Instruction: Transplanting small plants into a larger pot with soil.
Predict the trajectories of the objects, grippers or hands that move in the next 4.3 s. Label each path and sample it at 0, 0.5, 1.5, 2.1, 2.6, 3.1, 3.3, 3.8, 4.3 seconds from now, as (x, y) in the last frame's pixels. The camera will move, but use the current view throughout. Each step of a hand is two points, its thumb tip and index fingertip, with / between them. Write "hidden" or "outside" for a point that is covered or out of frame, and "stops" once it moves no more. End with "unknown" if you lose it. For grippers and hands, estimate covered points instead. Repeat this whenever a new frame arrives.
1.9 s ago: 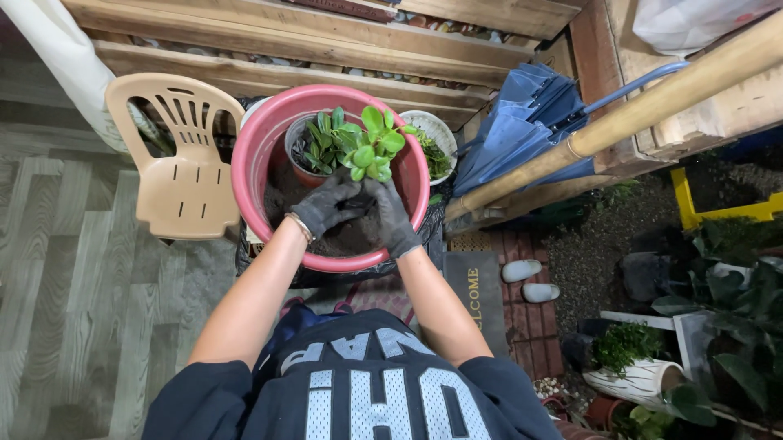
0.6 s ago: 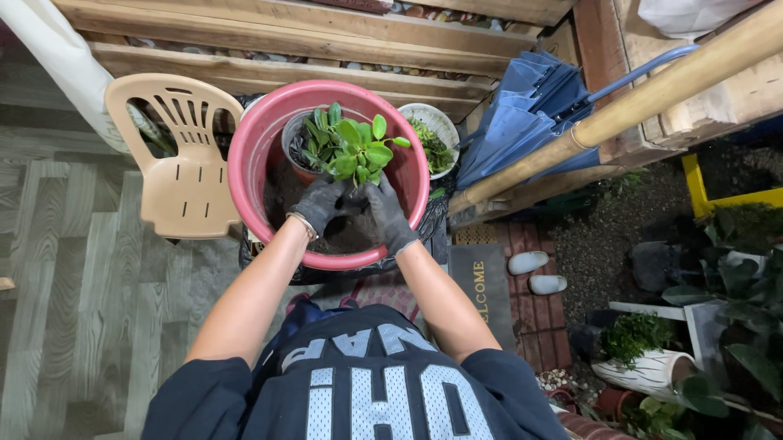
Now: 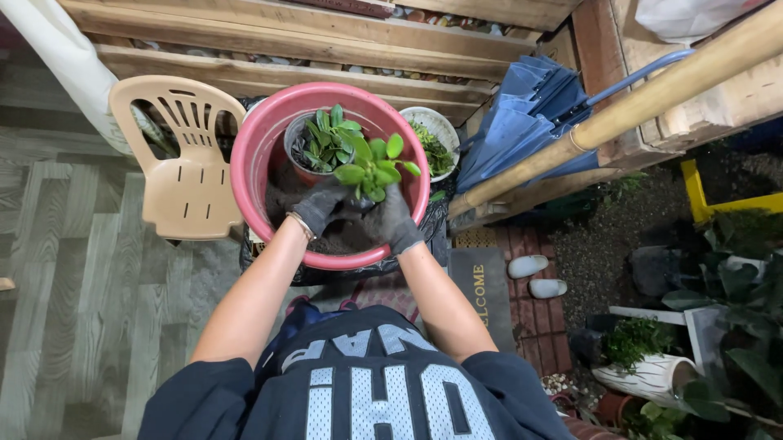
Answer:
bright green leafy plant in a small black nursery bag: (367, 178) (366, 177) (348, 183) (356, 186) (356, 161) (361, 162) (357, 164) (331, 151) (336, 154)
left hand: (355, 191)/(362, 174) (358, 190)/(363, 173) (343, 178)/(355, 180) (349, 176)/(359, 171) (344, 171)/(356, 167) (359, 184)/(364, 169) (356, 182)/(359, 174) (320, 160)/(331, 148) (328, 163)/(337, 155)
right hand: (383, 169)/(357, 165) (372, 177)/(361, 170) (361, 180)/(351, 170) (364, 181)/(360, 173) (372, 171)/(355, 161) (365, 181)/(362, 167) (365, 181)/(361, 168) (383, 165)/(371, 159) (366, 169)/(362, 163)

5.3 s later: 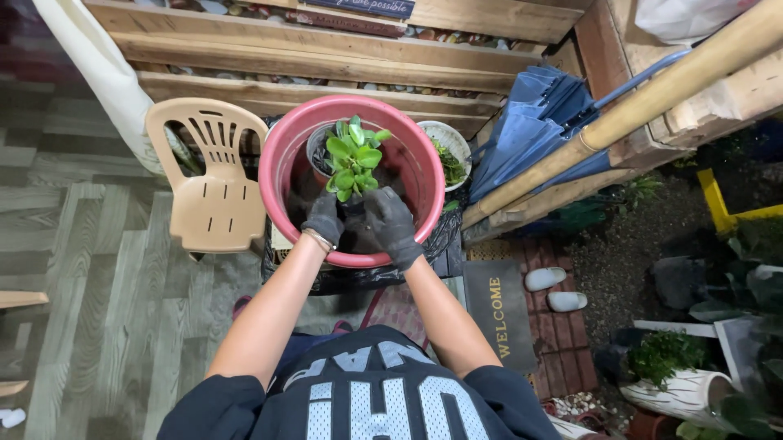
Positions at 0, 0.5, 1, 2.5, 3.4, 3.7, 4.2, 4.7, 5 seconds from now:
bright green leafy plant in a small black nursery bag: (351, 175) (363, 170) (353, 177) (368, 182) (368, 173) (368, 175) (381, 183) (378, 196) (386, 182)
left hand: (337, 181)/(348, 176) (351, 197)/(356, 186) (356, 191)/(351, 175) (352, 176)/(372, 176) (345, 171)/(366, 173) (343, 169)/(363, 169) (354, 171)/(374, 174) (358, 174)/(375, 176) (345, 169)/(373, 178)
right hand: (367, 206)/(367, 195) (370, 202)/(372, 194) (363, 208)/(363, 206) (385, 183)/(379, 170) (387, 198)/(380, 188) (373, 193)/(374, 173) (391, 184)/(391, 178) (385, 195)/(381, 177) (393, 180)/(393, 177)

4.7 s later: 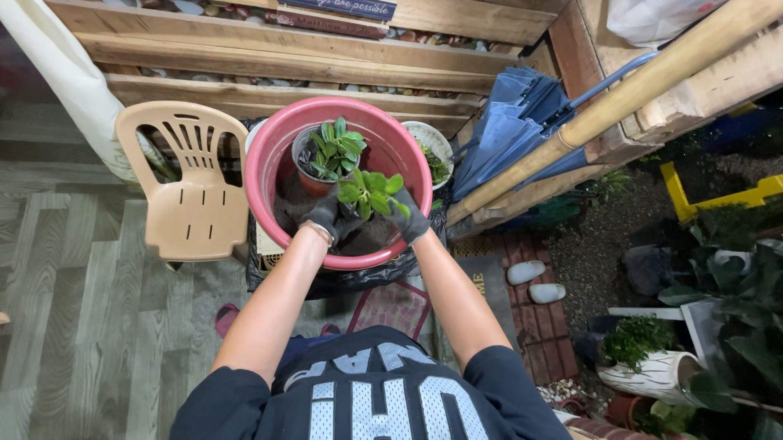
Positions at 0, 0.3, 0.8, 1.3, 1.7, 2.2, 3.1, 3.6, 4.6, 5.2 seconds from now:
bright green leafy plant in a small black nursery bag: (365, 200) (371, 186) (354, 179) (333, 170) (337, 173) (342, 175) (339, 168) (344, 178) (364, 176) (369, 177)
left hand: (343, 179)/(360, 181) (330, 175)/(358, 183) (325, 176)/(350, 176) (307, 180)/(332, 183) (310, 179)/(342, 182) (314, 178)/(329, 180) (314, 175)/(337, 174) (321, 178)/(343, 177) (334, 184)/(349, 174) (354, 186)/(362, 177)
right hand: (371, 200)/(366, 182) (378, 184)/(377, 180) (367, 178)/(372, 177) (360, 202)/(360, 205) (349, 258)/(336, 247) (375, 201)/(370, 189) (353, 185)/(356, 171) (355, 195)/(352, 184) (347, 213)/(371, 181) (354, 215)/(373, 183)

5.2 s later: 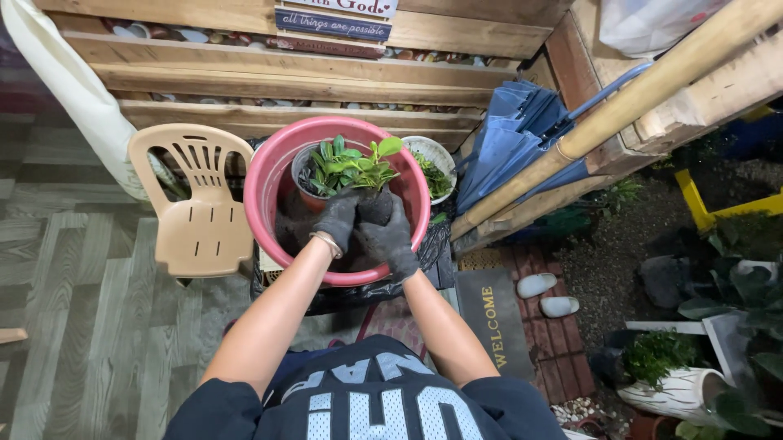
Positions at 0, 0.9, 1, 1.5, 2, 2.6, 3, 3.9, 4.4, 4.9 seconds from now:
bright green leafy plant in a small black nursery bag: (374, 186) (376, 185) (376, 185) (357, 192) (344, 182) (347, 188) (350, 189) (333, 177) (330, 176) (339, 181)
left hand: (360, 195)/(368, 186) (357, 191)/(363, 188) (356, 192)/(362, 189) (342, 192)/(350, 191) (367, 215)/(351, 190) (356, 229)/(350, 184) (356, 232)/(350, 191) (347, 212)/(314, 187) (342, 208)/(309, 181) (351, 220)/(327, 189)
right hand: (359, 224)/(378, 192) (358, 222)/(380, 189) (358, 224)/(380, 191) (353, 236)/(361, 197) (349, 234)/(365, 193) (367, 212)/(367, 193) (370, 218)/(365, 204) (337, 254)/(328, 242) (345, 240)/(343, 234) (356, 196)/(355, 181)

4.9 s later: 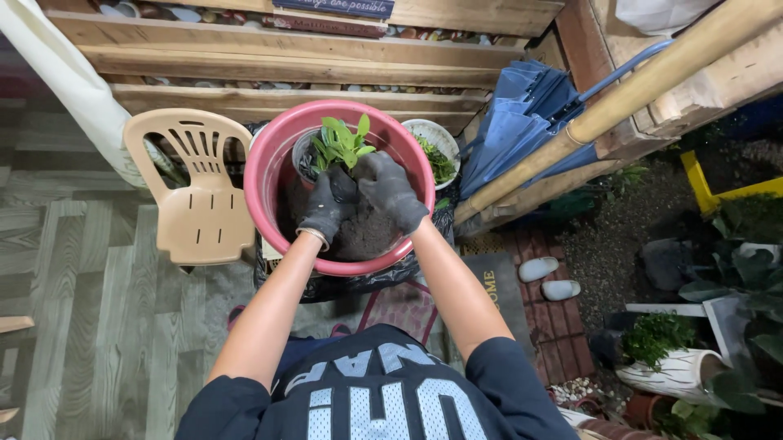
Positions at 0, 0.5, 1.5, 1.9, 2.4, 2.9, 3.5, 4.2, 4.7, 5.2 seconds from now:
bright green leafy plant in a small black nursery bag: (344, 165) (346, 164) (362, 176) (364, 180) (363, 178) (362, 178) (354, 180) (352, 181) (354, 183) (360, 189)
left hand: (357, 206)/(331, 173) (362, 205)/(332, 166) (371, 219)/(346, 172) (357, 197)/(359, 173) (348, 184)/(353, 174) (355, 194)/(364, 178) (364, 189)/(365, 178) (365, 237)/(363, 202) (346, 204)/(353, 189) (355, 203)/(360, 188)
right hand: (362, 180)/(360, 165) (370, 180)/(371, 173) (353, 228)/(372, 177) (352, 222)/(374, 185) (356, 220)/(378, 184) (354, 220)/(378, 183) (358, 223)/(378, 182) (350, 220)/(370, 181) (374, 197)/(363, 182) (371, 203)/(367, 191)

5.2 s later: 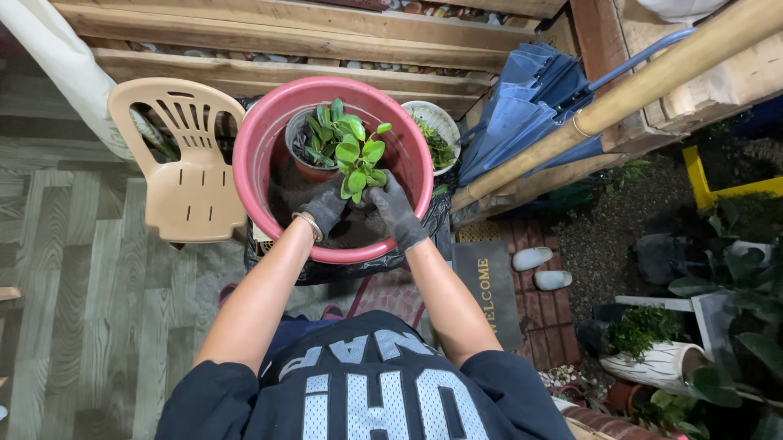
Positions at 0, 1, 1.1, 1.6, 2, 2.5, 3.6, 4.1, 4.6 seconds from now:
bright green leafy plant in a small black nursery bag: (358, 175) (363, 157) (351, 155) (353, 158) (359, 162) (358, 163) (338, 150) (351, 155) (348, 156)
left hand: (352, 189)/(358, 173) (363, 196)/(350, 156) (363, 196)/(339, 158) (363, 200)/(348, 167) (369, 202)/(347, 166) (370, 200)/(349, 166) (360, 185)/(327, 155) (363, 196)/(329, 161) (367, 194)/(329, 158)
right hand: (368, 189)/(365, 176) (351, 195)/(367, 160) (351, 197)/(363, 160) (365, 179)/(360, 165) (361, 182)/(357, 172) (368, 176)/(358, 166) (366, 222)/(358, 214) (362, 179)/(355, 159) (364, 171)/(357, 157)

